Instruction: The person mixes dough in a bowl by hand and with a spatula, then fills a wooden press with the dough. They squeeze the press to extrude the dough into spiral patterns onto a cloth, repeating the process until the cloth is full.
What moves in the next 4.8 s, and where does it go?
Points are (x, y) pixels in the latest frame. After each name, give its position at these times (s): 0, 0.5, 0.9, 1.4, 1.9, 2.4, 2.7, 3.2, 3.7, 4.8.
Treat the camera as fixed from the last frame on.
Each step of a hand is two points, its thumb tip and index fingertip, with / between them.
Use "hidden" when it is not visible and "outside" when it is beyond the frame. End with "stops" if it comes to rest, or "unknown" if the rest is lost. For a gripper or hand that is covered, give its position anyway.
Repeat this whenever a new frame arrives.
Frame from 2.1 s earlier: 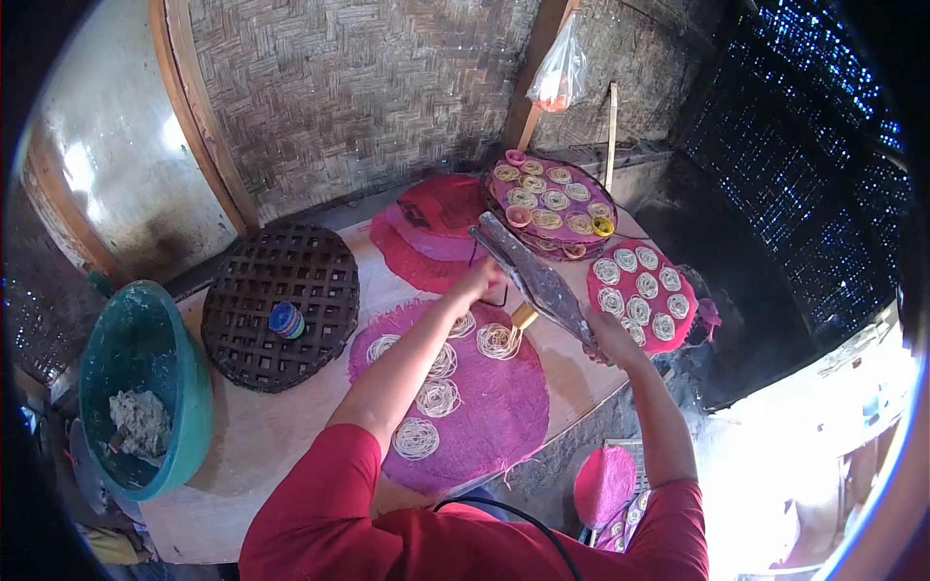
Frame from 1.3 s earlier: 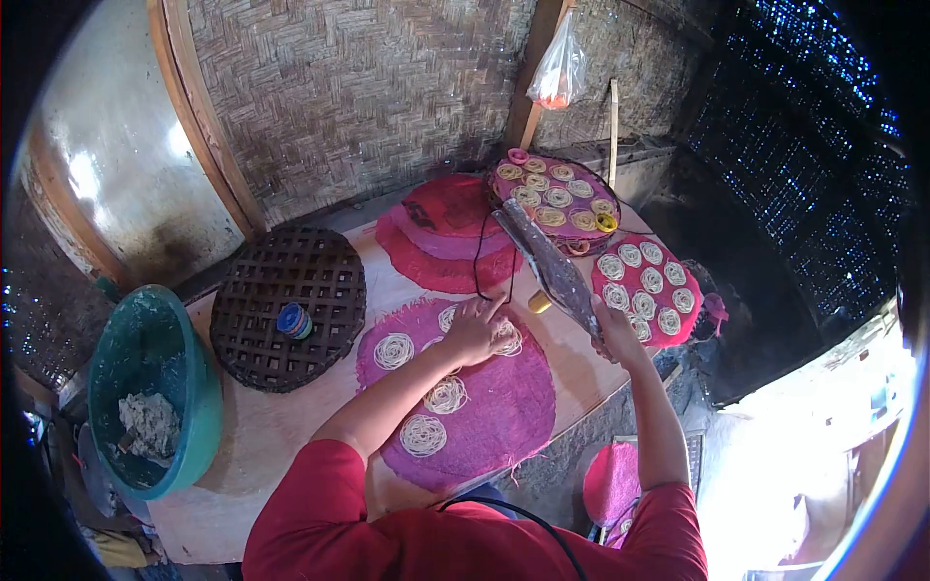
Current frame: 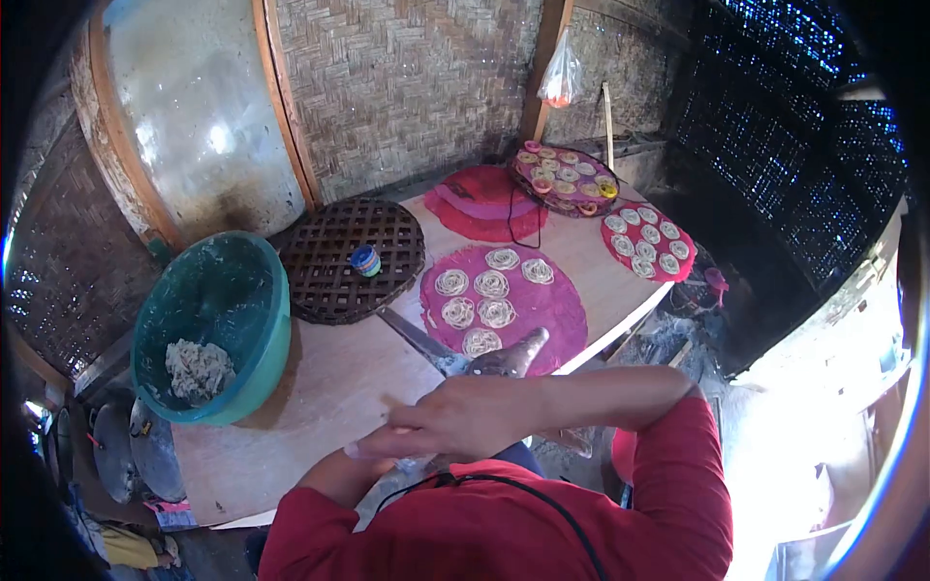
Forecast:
wooden press half with brass barrel: (443, 360) (437, 423) (458, 462) (334, 450) (136, 357) (157, 367) (158, 369) (160, 373) (155, 381) (154, 382)
wooden press half with white plunger: (501, 363) (634, 361) (629, 388) (490, 332) (226, 452) (243, 446) (244, 449) (249, 456) (244, 463) (240, 465)
left hand: (483, 407)/(490, 402) (456, 424)/(453, 410) (486, 464)/(483, 451) (337, 431)/(311, 383) (139, 363)/(147, 372) (169, 364)/(174, 361) (169, 369)/(174, 360) (170, 376)/(175, 370) (165, 385)/(170, 385) (163, 388)/(168, 390)
right hand: (432, 461)/(376, 422) (660, 270)/(660, 267) (678, 313)/(684, 301) (554, 289)/(548, 285) (296, 408)/(274, 398) (265, 465)/(241, 435) (269, 474)/(239, 444) (265, 478)/(241, 452) (265, 480)/(241, 455) (265, 493)/(242, 469)

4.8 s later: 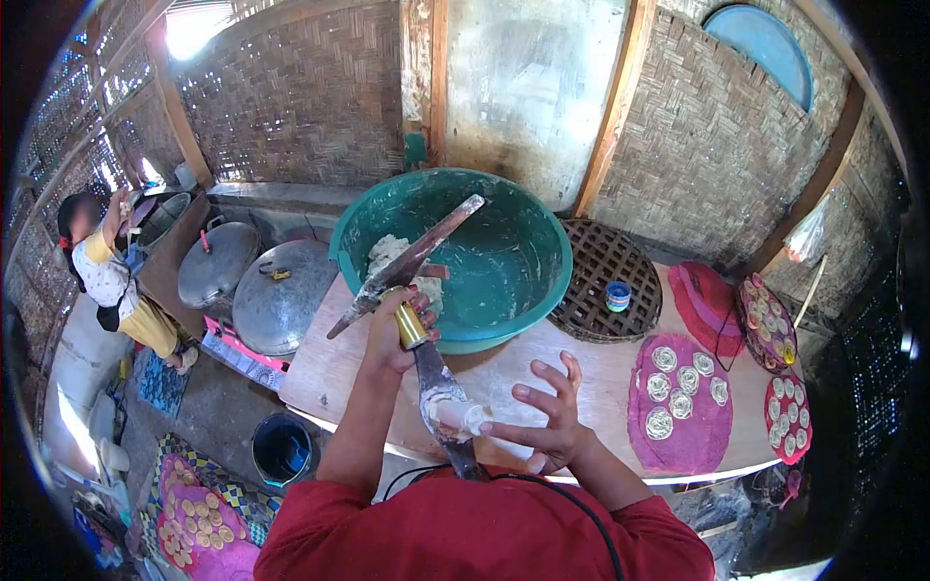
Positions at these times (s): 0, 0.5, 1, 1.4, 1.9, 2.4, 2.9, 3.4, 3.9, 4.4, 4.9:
wooden press half with brass barrel: (400, 272) (394, 274) (351, 289) (340, 277) (343, 275) (343, 273) (345, 274) (304, 210) (501, 206) (454, 151) (433, 138)
wooden press half with white plunger: (443, 408) (443, 412) (422, 408) (413, 392) (412, 388) (413, 387) (417, 388) (314, 273) (366, 202) (340, 218) (313, 217)
wooden spatula: (433, 272) (433, 272) (428, 270) (433, 268) (422, 308) (409, 305) (421, 278) (514, 259) (564, 187) (576, 155) (558, 146)
scoop of dough: hidden hidden hidden hidden hidden hidden (420, 299) (472, 263) (539, 191) (498, 131) (454, 128)
left hand: (408, 285)/(410, 289) (403, 289)/(404, 294) (361, 298)/(367, 309) (356, 290)/(359, 294) (352, 291)/(358, 297) (352, 291)/(358, 297) (351, 292)/(360, 300) (331, 226)/(324, 208) (511, 207)/(499, 175) (492, 150)/(482, 124) (470, 142)/(461, 122)
right hand: (525, 469)/(487, 427) (537, 448)/(490, 409) (440, 280)/(438, 270) (460, 267)/(460, 268) (443, 302)/(426, 295) (425, 289)/(422, 284) (435, 268)/(434, 267) (554, 256)/(534, 252) (618, 201)/(601, 183) (663, 214)/(651, 179) (615, 196)/(600, 158)

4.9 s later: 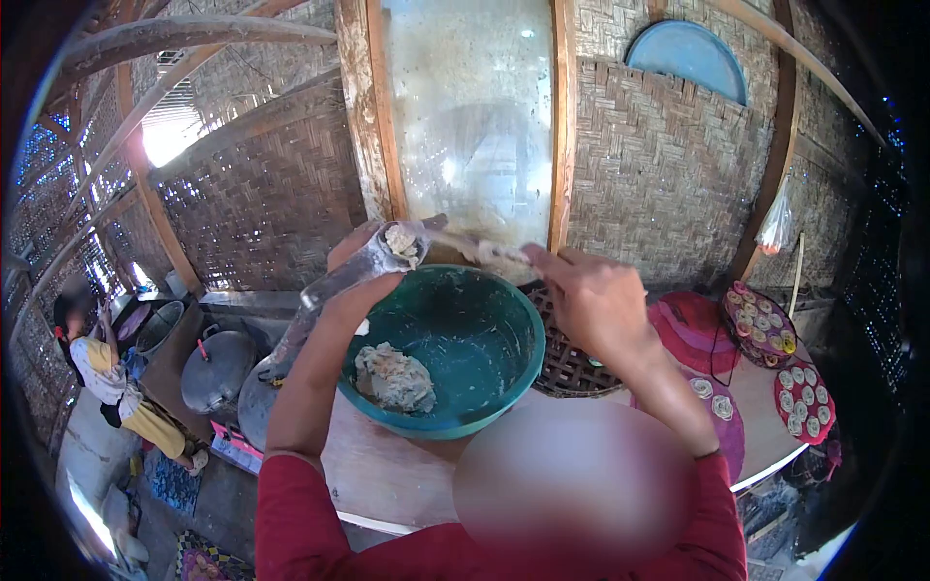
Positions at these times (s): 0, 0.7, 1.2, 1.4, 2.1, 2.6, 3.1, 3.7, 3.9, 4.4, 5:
wooden press half with brass barrel: (385, 254) (355, 240) (371, 277) (385, 274) (198, 221) (450, 329) (585, 420) (637, 480) (715, 436) (754, 403) (742, 401)
wooden press half with white plunger: (295, 337) (282, 327) (274, 294) (283, 291) (243, 297) (561, 420) (679, 396) (683, 464) (740, 453) (772, 390) (756, 386)
wooden spatula: (482, 248) (410, 280) (415, 284) (431, 269) (426, 374) (436, 370) (446, 366) stops
scoop of dough: (401, 241) (368, 230) (385, 266) (396, 263) (184, 229) (446, 328) hidden hidden hidden hidden hidden
left hand: (417, 252)/(407, 234) (375, 235)/(364, 215) (379, 273)/(368, 241) (380, 258)/(376, 241) (228, 238)/(207, 213) (472, 334)/(469, 316) (604, 439)/(612, 418) (640, 500)/(650, 482) (719, 423)/(723, 372) (778, 318)/(750, 312) (745, 325)/(729, 332)
right hand: (541, 280)/(521, 249) (458, 309)/(445, 273) (472, 304)/(438, 274) (490, 293)/(457, 261) (429, 362)/(428, 352) (592, 383)/(542, 391) (650, 452)/(698, 379) (678, 531)/(660, 507) (720, 517)/(704, 494) (776, 425)/(759, 430) (768, 407)/(755, 417)

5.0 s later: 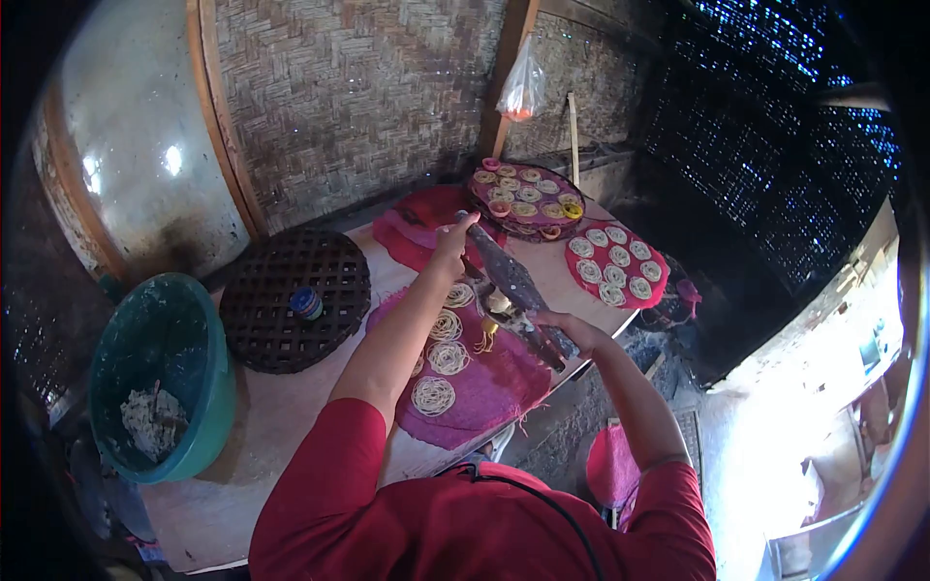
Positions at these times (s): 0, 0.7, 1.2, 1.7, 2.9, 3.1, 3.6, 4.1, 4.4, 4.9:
wooden press half with brass barrel: (501, 305) (498, 303) (495, 305) (524, 319) (538, 295) (546, 306) (536, 312) (544, 300) (541, 311) (538, 336)
wooden press half with white plunger: (514, 282) (515, 278) (510, 285) (542, 295) (551, 275) (559, 287) (547, 294) (557, 290) (559, 293) (552, 319)
left hand: (476, 210)/(463, 222) (468, 205)/(454, 220) (466, 213)/(450, 227) (491, 224)/(481, 241) (508, 206)/(503, 219) (512, 219)/(507, 230) (504, 228)/(498, 239) (528, 219)/(509, 224) (522, 219)/(498, 223) (514, 247)/(498, 254)
right hand: (533, 311)/(524, 322) (543, 309)/(530, 324) (536, 316)/(529, 332) (573, 320)/(561, 343) (576, 296)/(578, 326) (584, 303)/(587, 333) (573, 313)/(575, 341) (576, 325)/(579, 332) (592, 322)/(577, 351) (583, 332)/(581, 376)

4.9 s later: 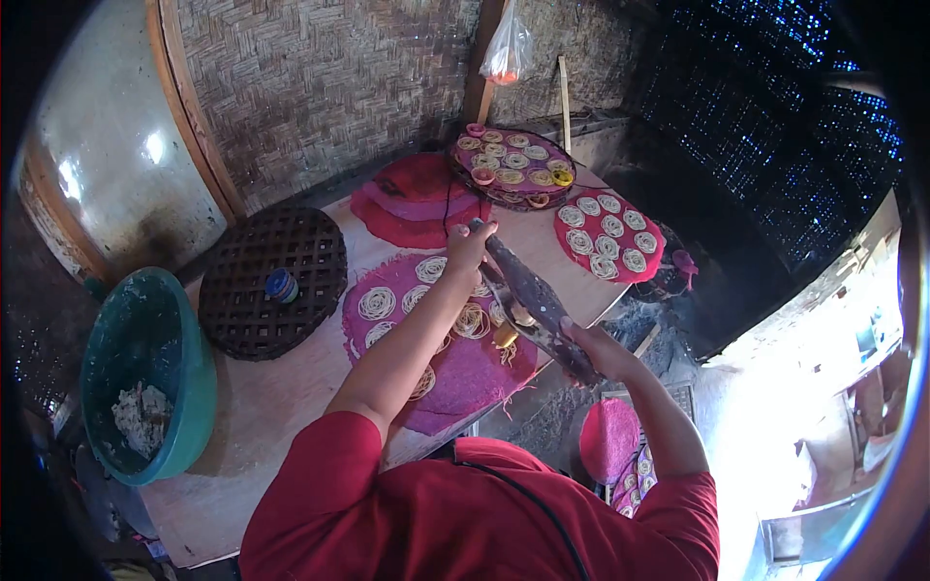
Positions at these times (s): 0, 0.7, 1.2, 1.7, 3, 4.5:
wooden press half with brass barrel: (520, 317) (532, 326) (509, 329) (540, 326) (478, 332) (236, 378)
wooden press half with white plunger: (536, 298) (545, 307) (523, 311) (554, 308) (490, 314) (250, 373)
left hand: (494, 219)/(478, 227) (493, 223)/(483, 232) (481, 233)/(469, 237) (498, 215)/(485, 220) (395, 227)/(409, 241) (151, 325)/(221, 364)
right hand: (569, 315)/(567, 361) (578, 323)/(581, 363) (552, 330)/(555, 367) (591, 340)/(588, 366) (534, 319)/(537, 369) (451, 331)/(441, 316)

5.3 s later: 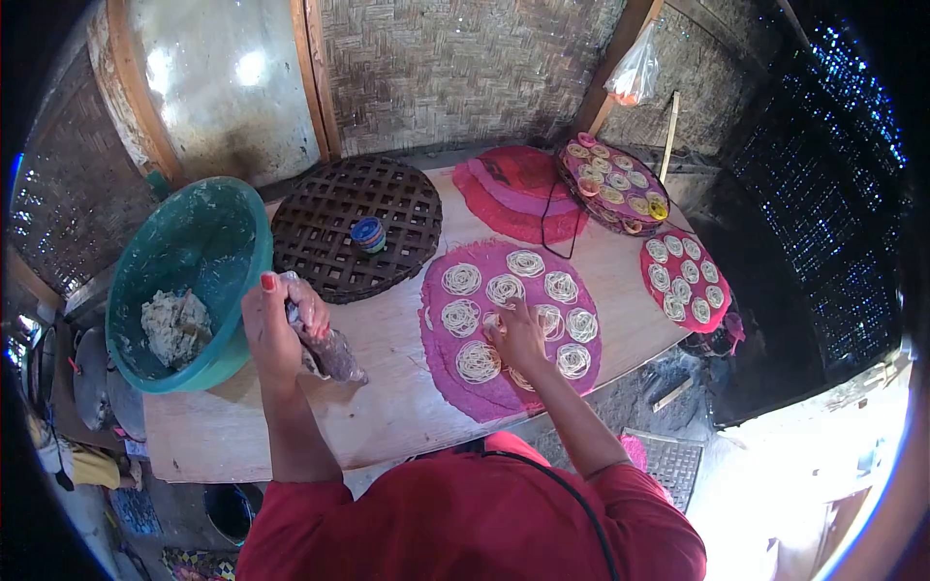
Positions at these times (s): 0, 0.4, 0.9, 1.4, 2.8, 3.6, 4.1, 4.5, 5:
wooden press half with brass barrel: (320, 349) (299, 362) (247, 407) (231, 433) (532, 303) (538, 307) (549, 306) (540, 307) (552, 303)
wooden press half with white plunger: (333, 350) (316, 362) (281, 413) (251, 443) (543, 289) (548, 292) (561, 290) (552, 292) (567, 289)
dough spiral: (494, 325) (512, 307) (285, 286) hidden hidden hidden hidden hidden hidden
left hand: (258, 267)/(301, 315) (237, 296)/(278, 338) (295, 424)/(298, 436) (266, 469)/(275, 462) (452, 202)/(472, 216) (469, 206)/(484, 222) (469, 195)/(500, 208) (517, 277)/(522, 308) (529, 289)/(524, 310)
right hand: (493, 326)/(498, 312) (522, 306)/(523, 297) (366, 250)/(350, 236) (129, 261)/(139, 255) (576, 292)/(578, 341) (583, 302)/(587, 332) (595, 324)/(593, 334) (581, 348)/(582, 324) (592, 335)/(594, 316)

